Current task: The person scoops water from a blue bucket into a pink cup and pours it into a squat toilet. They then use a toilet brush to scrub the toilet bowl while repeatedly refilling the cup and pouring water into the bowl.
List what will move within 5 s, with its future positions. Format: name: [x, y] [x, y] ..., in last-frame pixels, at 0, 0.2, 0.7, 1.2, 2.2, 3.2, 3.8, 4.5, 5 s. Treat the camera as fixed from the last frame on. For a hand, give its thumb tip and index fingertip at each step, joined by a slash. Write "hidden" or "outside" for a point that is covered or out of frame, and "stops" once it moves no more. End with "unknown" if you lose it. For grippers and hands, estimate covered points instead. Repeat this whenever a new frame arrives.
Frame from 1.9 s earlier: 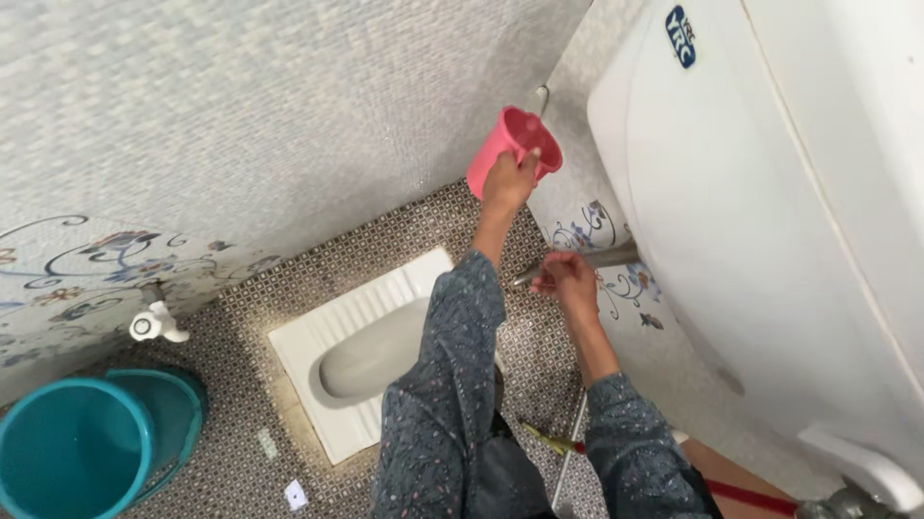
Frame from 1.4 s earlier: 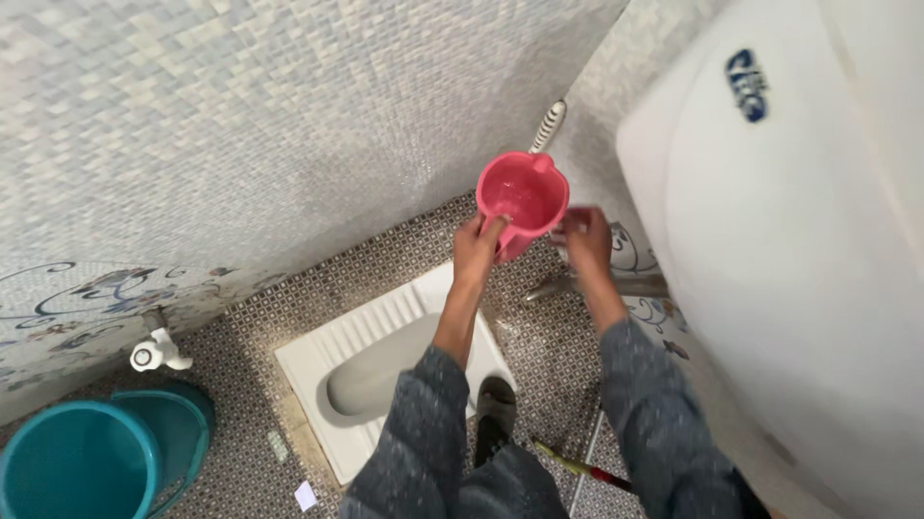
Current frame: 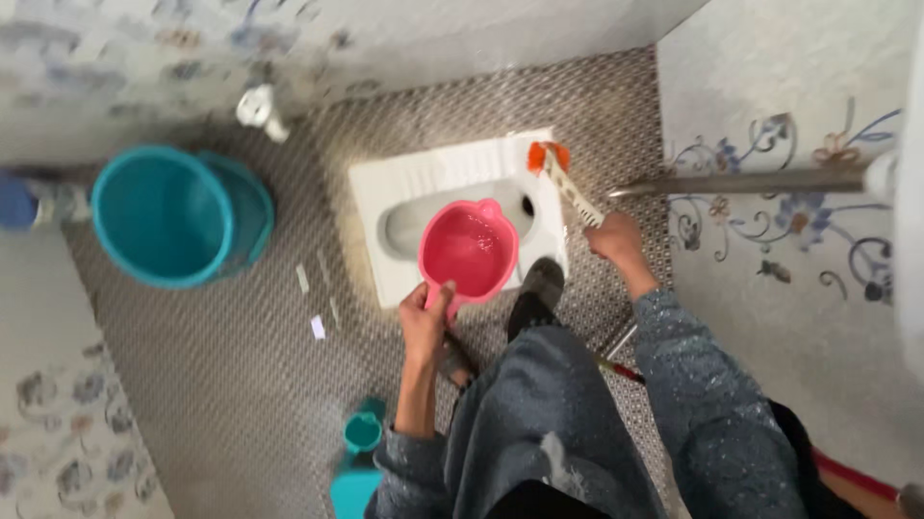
pink plastic mug: [468, 252] [407, 265] [351, 267] [347, 225] [357, 204] [372, 194] stops
white toilet brush with orange bristles: [569, 190] [487, 217] [409, 231] [376, 199] [390, 178] [443, 184] [457, 172] [421, 193] [427, 182]
left hand: [449, 285]/[453, 297] [392, 297]/[394, 312] [347, 284]/[334, 309] [344, 240]/[337, 262] [352, 218]/[337, 238] [375, 206]/[359, 224] stops
right hand: [586, 234]/[601, 238] [514, 256]/[531, 261] [435, 254]/[445, 268] [395, 241]/[409, 225] [413, 226]/[424, 217] [448, 219]/[462, 217] [453, 200]/[466, 203] [438, 229]/[453, 228] [447, 219]/[462, 217]

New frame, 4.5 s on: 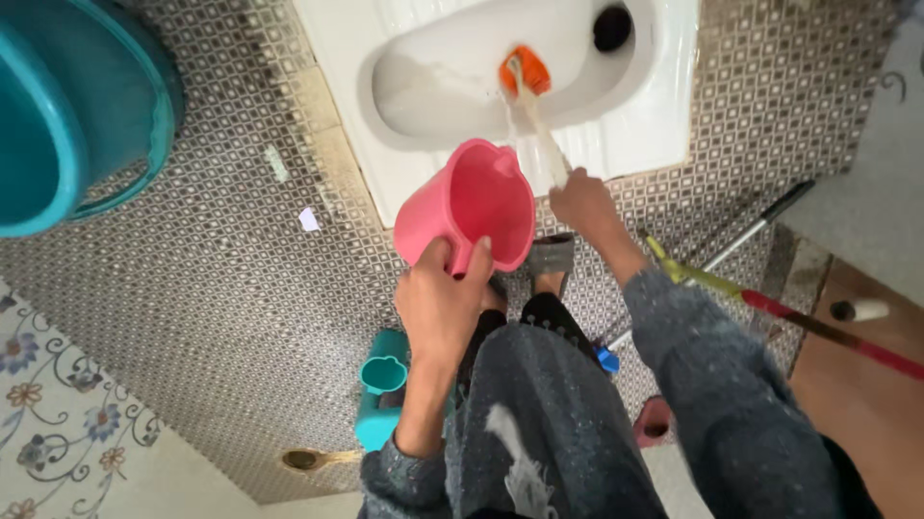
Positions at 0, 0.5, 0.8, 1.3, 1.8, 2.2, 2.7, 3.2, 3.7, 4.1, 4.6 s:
pink plastic mug: [468, 208] [471, 201] [463, 207] [453, 217] [454, 217] [442, 182] [429, 203] [419, 196] [422, 183] [436, 184] [445, 178]
white toilet brush with orange bristles: [541, 130] [555, 108] [586, 74] [553, 97] [559, 99] [553, 104] [559, 88] [548, 82] [582, 55] [536, 75] [585, 63]
left hand: [487, 237]/[456, 264] [481, 237]/[453, 269] [476, 246]/[448, 280] [467, 251]/[439, 284] [468, 245]/[443, 275] [481, 191]/[454, 208] [416, 230]/[423, 256] [411, 231]/[409, 269] [417, 221]/[408, 264] [428, 221]/[417, 265] [441, 218]/[422, 263]
right hand: [559, 177]/[580, 170] [575, 160]/[600, 152] [571, 128]/[590, 126] [542, 156]/[565, 151] [550, 160]/[574, 154] [539, 152]/[563, 150] [547, 140]/[572, 136] [543, 139]/[563, 136] [572, 85]/[583, 98] [551, 142]/[566, 142] [570, 120]/[594, 120]

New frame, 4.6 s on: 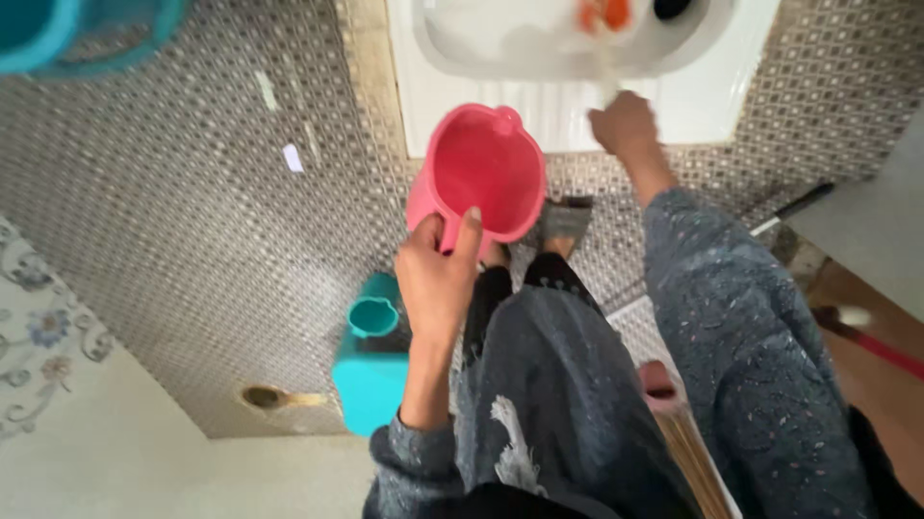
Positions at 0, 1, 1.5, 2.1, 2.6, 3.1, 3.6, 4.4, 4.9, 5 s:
pink plastic mug: [479, 174] [472, 186] [478, 207] [470, 195] [464, 196] [423, 131] [374, 50] [102, 34] outside outside
white toilet brush with orange bristles: [608, 65] [580, 93] [612, 103] [551, 80] [616, 73] [535, 81] [536, 71] [533, 112] [568, 130] [555, 121]
left hand: [471, 216]/[444, 260] [474, 217]/[449, 254] [476, 233]/[453, 268] [469, 225]/[443, 264] [465, 229]/[440, 269] [495, 148]/[459, 138] [457, 96]/[434, 87] [127, 73]/[140, 105] outside outside
right hand: [585, 121]/[608, 124] [598, 149]/[608, 136] [637, 157]/[643, 142] [566, 141]/[580, 141] [598, 112]/[599, 117] [541, 136]/[547, 153] [533, 132]/[541, 150] [532, 154]/[531, 169] [548, 181]/[535, 192] [533, 177]/[521, 188]

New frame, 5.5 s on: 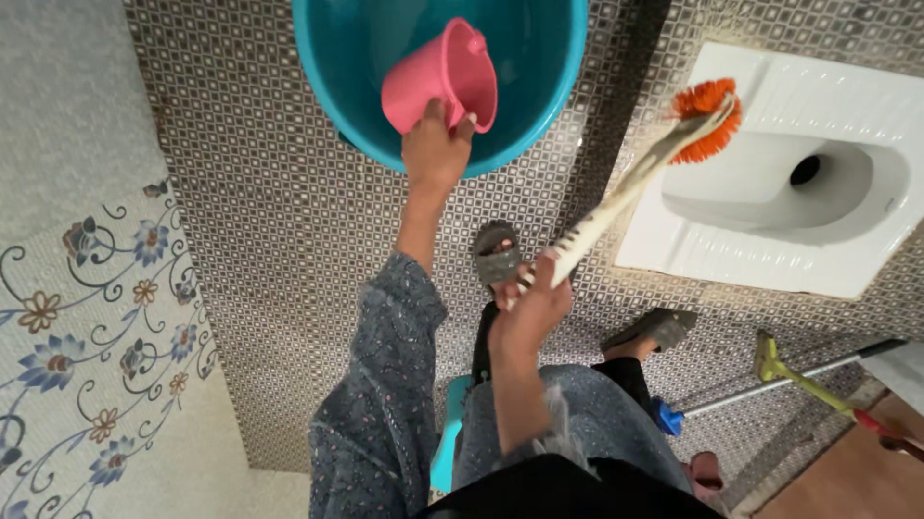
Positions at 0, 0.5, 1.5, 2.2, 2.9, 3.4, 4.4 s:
pink plastic mug: [440, 81] [424, 53] [416, 162] [540, 260] [512, 282] [501, 256] [500, 124]
white toilet brush with orange bristles: [621, 196] [615, 162] [630, 224] [630, 267] [650, 258] [656, 252] [658, 235]
left hand: [471, 119]/[447, 110] [459, 107]/[438, 92] [389, 212]/[392, 224] [548, 290]/[516, 278] [485, 315]/[487, 324] [500, 260]/[485, 276] [534, 135]/[505, 140]
right hand: [551, 254]/[545, 261] [543, 227]/[535, 237] [572, 295]/[568, 304] [603, 317]/[598, 330] [633, 318]/[625, 324] [642, 311]/[635, 319] [642, 296]/[635, 303]

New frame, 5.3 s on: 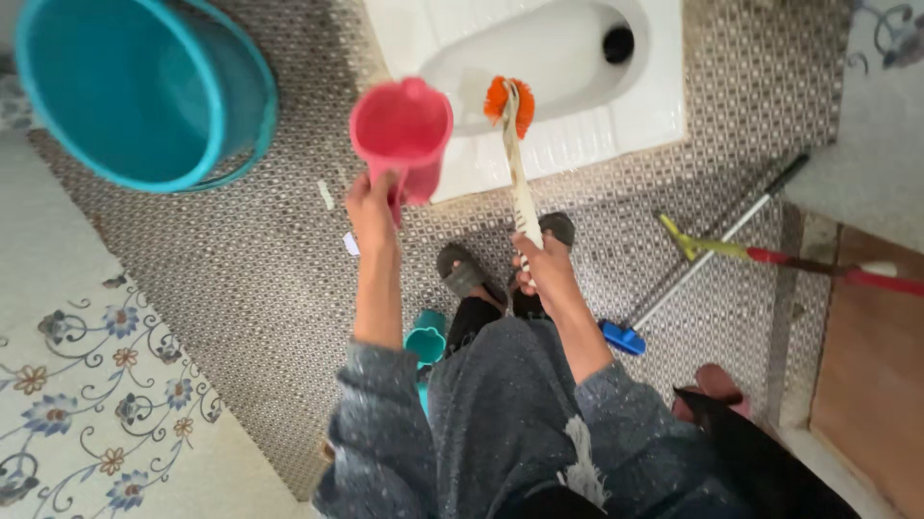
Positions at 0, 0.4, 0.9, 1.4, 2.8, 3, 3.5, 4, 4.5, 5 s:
pink plastic mug: [401, 137] [348, 183] [284, 100] [312, 68] [449, 290] [487, 277] [476, 214] [482, 153] [493, 136] [504, 136]
white toilet brush with orange bristles: [518, 177] [474, 189] [431, 155] [439, 131] [527, 250] [577, 246] [569, 215] [609, 138] [626, 102] [605, 54]
left hand: [391, 172]/[395, 180] [337, 218]/[344, 228] [313, 131]/[303, 139] [336, 99]/[327, 89] [426, 316]/[427, 328] [471, 301]/[457, 318] [520, 217]/[504, 229] [488, 173]/[473, 196] [505, 151]/[492, 172] [510, 154]/[496, 179]
right hand: [516, 236]/[519, 243] [482, 254]/[488, 261] [442, 215]/[448, 221] [444, 204]/[452, 211] [545, 310]/[548, 317] [592, 309]/[593, 307] [585, 259]/[592, 254] [640, 167]/[644, 132] [658, 137]/[663, 114] [651, 90]/[643, 82]

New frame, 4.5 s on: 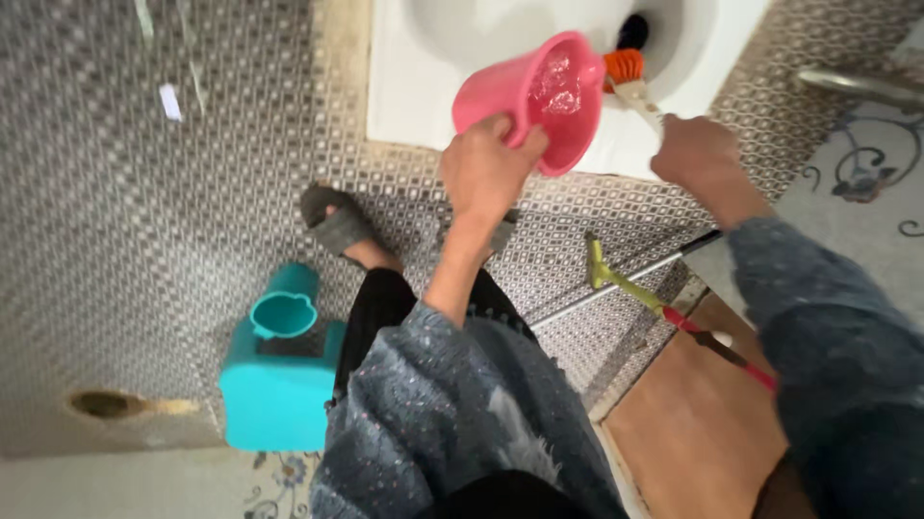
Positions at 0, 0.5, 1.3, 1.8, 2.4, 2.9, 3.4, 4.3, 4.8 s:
pink plastic mug: [531, 104] [543, 108] [516, 98] [506, 96] [503, 90] [505, 90] [525, 101] [542, 109] [520, 99]
white toilet brush with orange bristles: [644, 104] [637, 41] [665, 31] [658, 69] [683, 59] [672, 46] [658, 32] [625, 58] [657, 49]
left hand: [543, 128]/[513, 147] [547, 133]/[516, 158] [516, 135]/[486, 164] [509, 132]/[481, 162] [510, 129]/[484, 162] [514, 131]/[493, 151] [540, 135]/[513, 158] [550, 142]/[521, 166] [530, 134]/[499, 162]
right hand: [666, 154]/[674, 130] [670, 99]/[662, 87] [697, 91]/[669, 48] [682, 74]/[686, 69] [708, 94]/[712, 86] [707, 92]/[692, 59] [701, 109]/[681, 61] [662, 77]/[660, 68] [692, 84]/[691, 64]

